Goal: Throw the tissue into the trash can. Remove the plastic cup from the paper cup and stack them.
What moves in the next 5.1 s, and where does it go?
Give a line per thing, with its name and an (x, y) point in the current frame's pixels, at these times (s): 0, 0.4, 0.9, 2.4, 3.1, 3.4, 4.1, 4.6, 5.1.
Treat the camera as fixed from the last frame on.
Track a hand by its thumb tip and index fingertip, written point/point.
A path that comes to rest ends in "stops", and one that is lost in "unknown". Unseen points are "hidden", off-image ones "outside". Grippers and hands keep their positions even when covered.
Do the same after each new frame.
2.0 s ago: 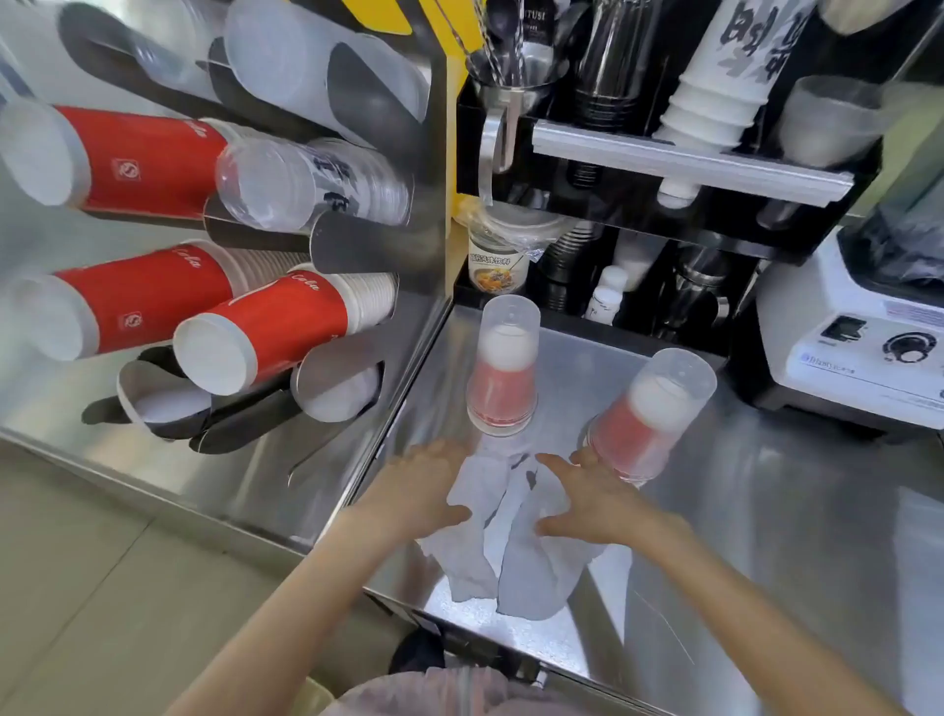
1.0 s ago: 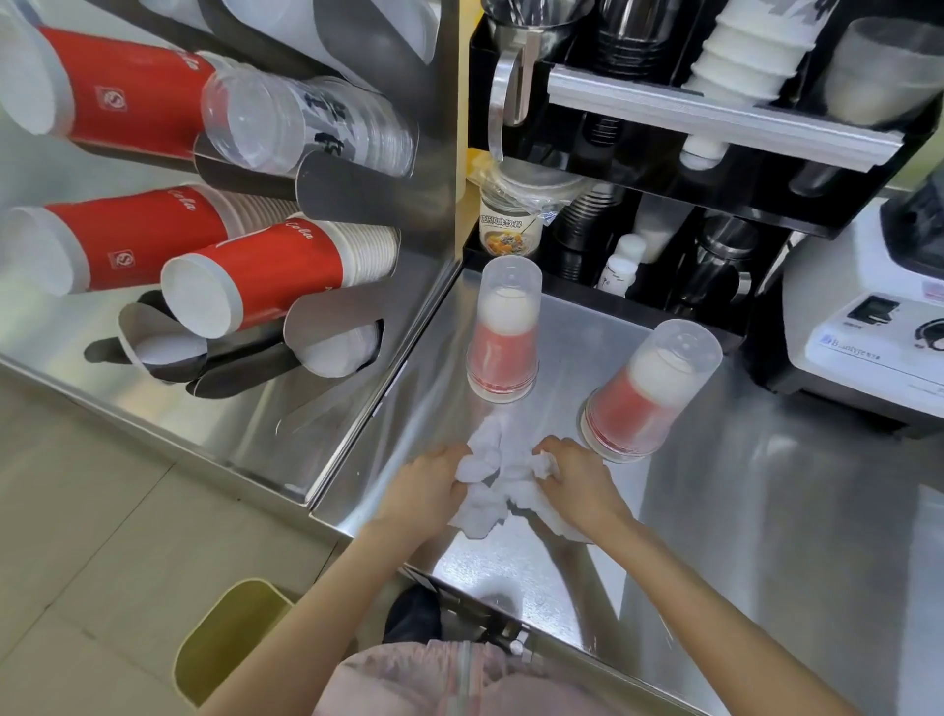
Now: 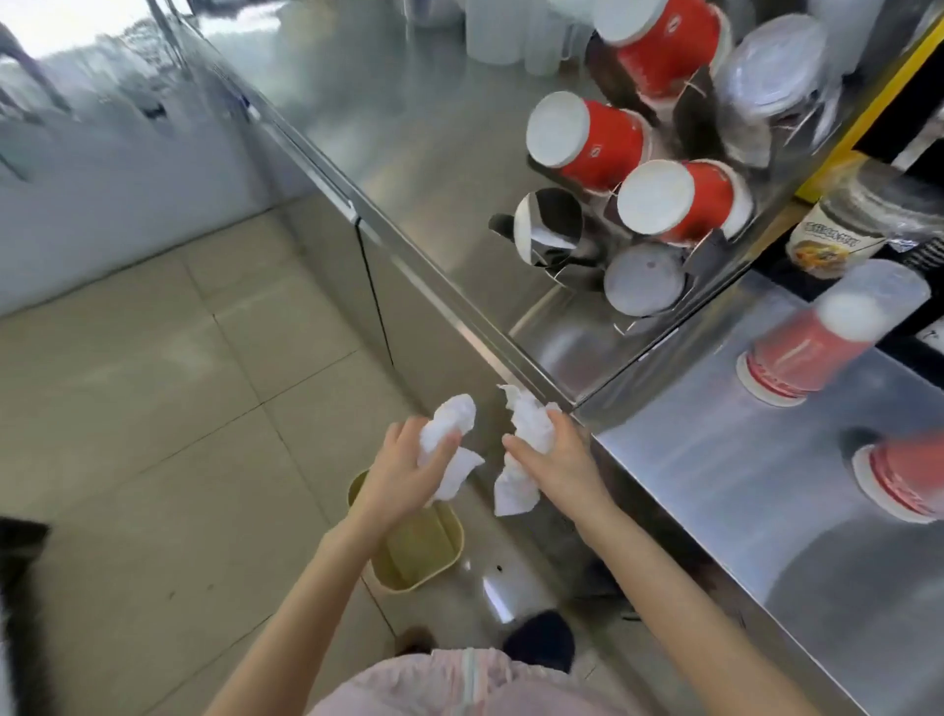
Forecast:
white tissue: (450, 440) (333, 484) (338, 507) (398, 528) (398, 528) (398, 528) hidden hidden hidden
white tissue: (522, 447) (399, 487) (400, 495) (418, 540) (418, 540) (418, 540) hidden hidden hidden
tall frosted plastic cup: (841, 328) (841, 328) (841, 328) (841, 328) (841, 328) (841, 328) (841, 328) (841, 328) (817, 330)
left hand: (452, 426)/(444, 425) (312, 494)/(318, 465) (328, 509)/(327, 498) (383, 523)/(373, 496) (366, 452)/(349, 394) (388, 411)/(375, 342) (662, 366)/(683, 264) (887, 318)/(915, 219) (881, 311)/(865, 241)
right hand: (506, 434)/(539, 404) (403, 480)/(406, 460) (403, 485)/(396, 486) (404, 521)/(413, 488) (387, 463)/(407, 407) (414, 427)/(444, 367) (695, 394)/(766, 324) (879, 363)/outside (864, 321)/(926, 278)

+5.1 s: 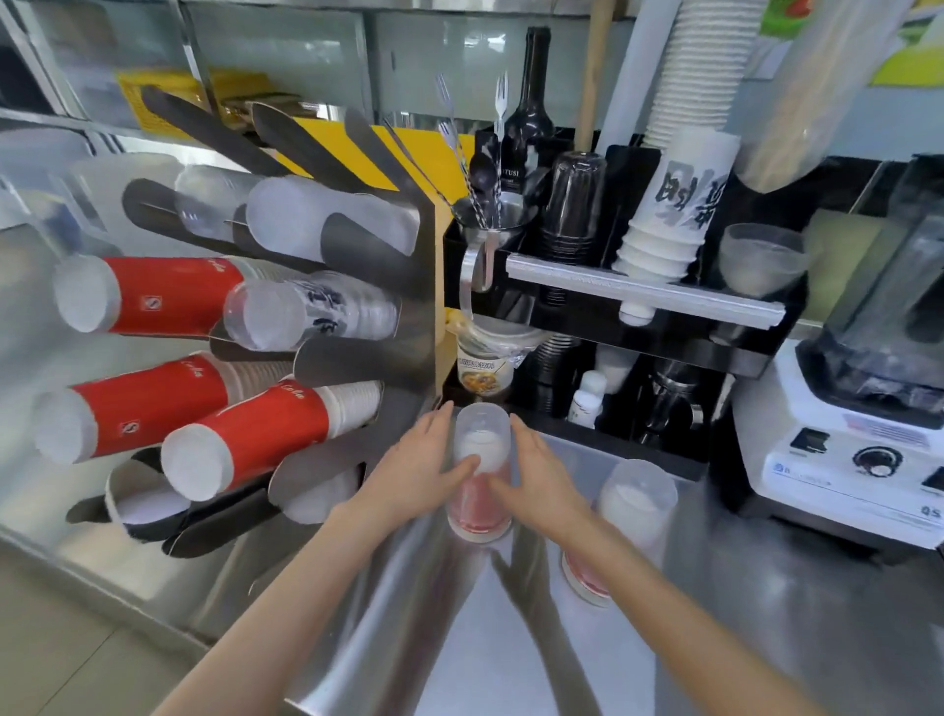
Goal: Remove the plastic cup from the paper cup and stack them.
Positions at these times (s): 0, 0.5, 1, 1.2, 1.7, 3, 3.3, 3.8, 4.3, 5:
tall frosted plastic cup: (481, 461) (483, 442) (501, 422) (500, 486) (509, 562) (510, 582) stops
tall frosted plastic cup: (628, 517) (628, 517) (628, 517) (628, 517) (628, 517) (621, 524) (616, 516) (626, 450) (517, 514) (430, 545)
left hand: (478, 456)/(450, 395) (476, 428)/(483, 373) (502, 435)/(497, 368) (500, 503)/(494, 436) (507, 580)/(500, 519) (633, 505)/(649, 459) (634, 497)/(646, 452) (631, 427)/(634, 361) (531, 493)/(521, 419) (434, 540)/(427, 481)
right hand: (475, 466)/(507, 406) (478, 424)/(495, 381) (494, 414)/(522, 350) (495, 483)/(521, 422) (502, 567)/(523, 512) (624, 549)/(651, 511) (617, 531)/(645, 487) (617, 473)/(653, 407) (521, 541)/(540, 478) (433, 569)/(450, 504)

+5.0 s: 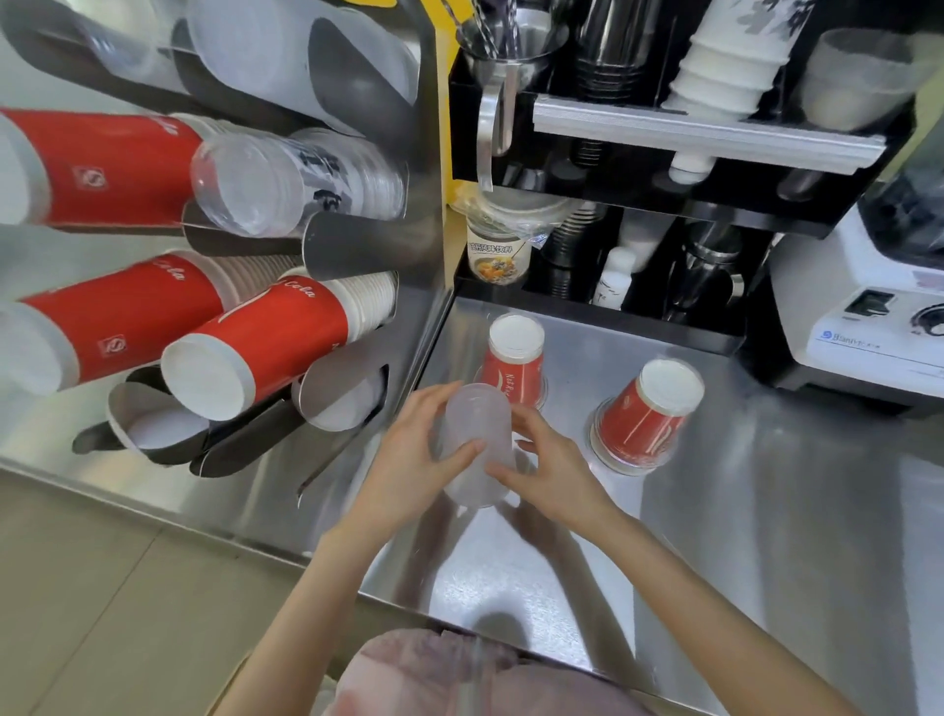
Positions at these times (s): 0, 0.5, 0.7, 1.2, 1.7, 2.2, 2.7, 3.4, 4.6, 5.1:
short clear plastic cup: (513, 363) (513, 363) (513, 364) (516, 335) (532, 296) (618, 373) (629, 492) (619, 510) (603, 513) (603, 513)
short clear plastic cup: (646, 418) (646, 418) (646, 418) (646, 418) (646, 418) (646, 418) (646, 418) (646, 418) (656, 390) (666, 344)
red paper cup: (646, 418) (646, 418) (646, 418) (646, 418) (646, 418) (646, 418) (646, 418) (646, 418) (664, 386) (666, 349)
left hand: (484, 438)/(467, 379) (495, 348)/(473, 307) (512, 359)/(486, 312) (519, 332)/(515, 286) (545, 297)/(539, 241) (656, 378)/(639, 315) (651, 504)/(642, 432) (634, 528)/(629, 457) (674, 378)/(672, 327) (676, 328)/(667, 276)
right hand: (481, 465)/(490, 400) (539, 365)/(551, 324) (516, 369)/(530, 321) (521, 337)/(536, 289) (539, 306)/(558, 242) (637, 391)/(670, 321) (640, 507)/(665, 450) (631, 528)/(658, 471) (676, 404)/(701, 367) (674, 410)/(666, 400)

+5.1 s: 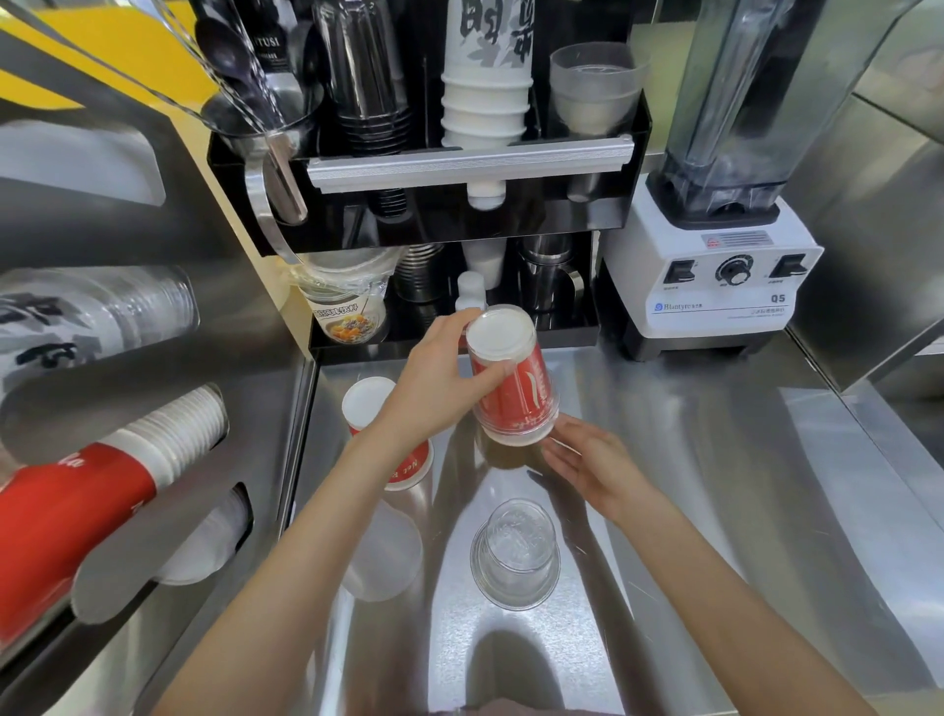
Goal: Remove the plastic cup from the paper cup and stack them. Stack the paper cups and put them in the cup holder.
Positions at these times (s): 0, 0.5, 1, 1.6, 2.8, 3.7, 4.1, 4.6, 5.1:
short clear plastic cup: (510, 375) (460, 324) (446, 333) (484, 352) (515, 528) stops
red paper cup: (512, 379) (482, 392) (496, 398) (496, 398) (496, 398) (499, 395) (505, 382) (401, 309) (357, 386)
left hand: (511, 359)/(491, 308) (457, 315)/(422, 253) (443, 323)/(406, 265) (489, 353)/(449, 264) (526, 542)/(501, 471) (509, 422)/(464, 373) (513, 390)/(484, 352) (417, 326)/(371, 266) (364, 406)/(333, 359)
right hand: (552, 423)/(541, 417) (524, 417)/(516, 416) (539, 423)/(532, 429) (493, 399)/(508, 310) (516, 561)/(530, 492) (506, 396)/(504, 335) (510, 374)/(503, 318) (409, 299)/(408, 221) (364, 386)/(353, 320)

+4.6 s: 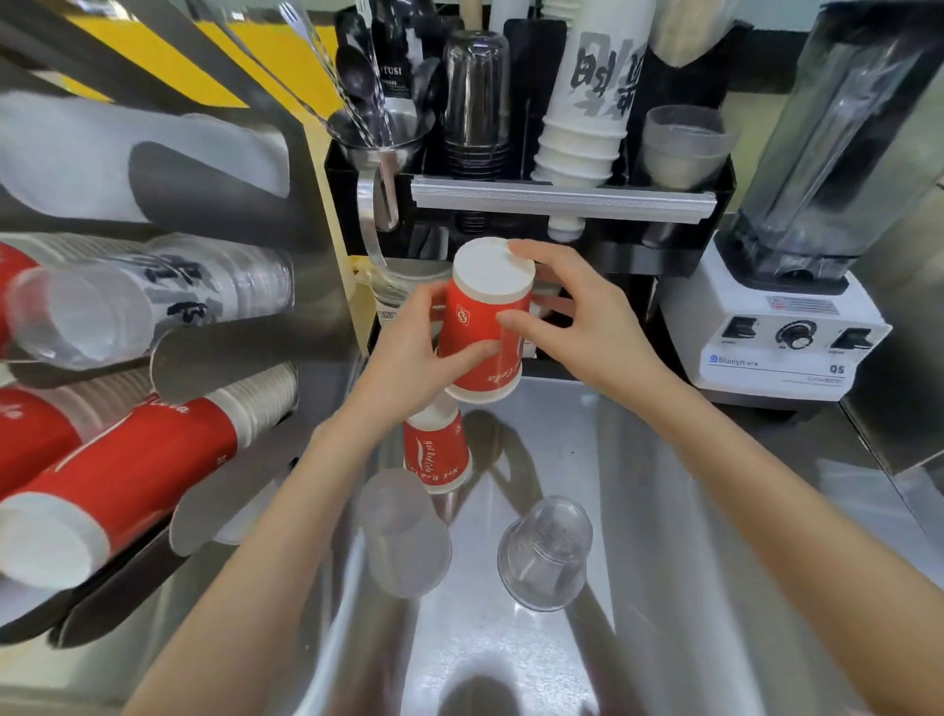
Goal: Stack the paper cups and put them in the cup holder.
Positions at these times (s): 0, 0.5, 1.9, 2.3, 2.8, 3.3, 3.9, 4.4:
red paper cup: (437, 443) (437, 443) (442, 456) (435, 421) hidden hidden hidden hidden
red paper cup: (485, 320) (424, 386) (445, 411) (449, 360) (319, 391) outside outside (23, 534)
left hand: (497, 338)/(461, 278) (427, 405)/(403, 357) (442, 446)/(421, 406) (443, 410)/(412, 351) (342, 486)/(269, 389) (9, 628)/outside (34, 633)/outside (12, 631)/outside
right hand: (498, 312)/(507, 242) (433, 386)/(431, 324) (438, 429)/(456, 375) (443, 397)/(465, 321) (332, 465)/(315, 309) outside outside (66, 582)/outside

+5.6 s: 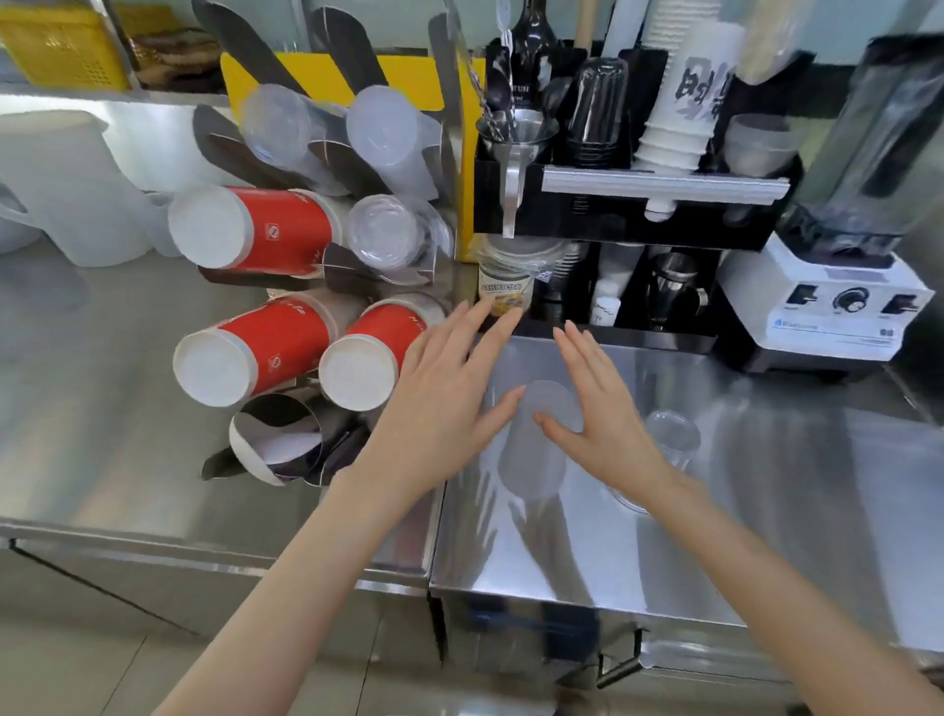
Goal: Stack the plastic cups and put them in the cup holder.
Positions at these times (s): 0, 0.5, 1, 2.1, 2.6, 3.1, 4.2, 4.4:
tall frosted plastic cup: (537, 440) (537, 440) (540, 439) (537, 292) (409, 102) (337, 40) (390, 125) (402, 123)
left hand: (521, 381)/(514, 303) (561, 423)/(545, 351) (566, 436)/(540, 379) (565, 321)/(534, 193) (416, 137)/outside (343, 72)/outside (399, 160)/(357, 88) (421, 133)/(365, 30)
right hand: (534, 409)/(554, 327) (548, 464)/(576, 390) (543, 483)/(548, 437) (577, 332)/(571, 312) (488, 164)/(489, 136) (415, 73)/(414, 47) (432, 100)/(444, 126) (436, 92)/(443, 115)

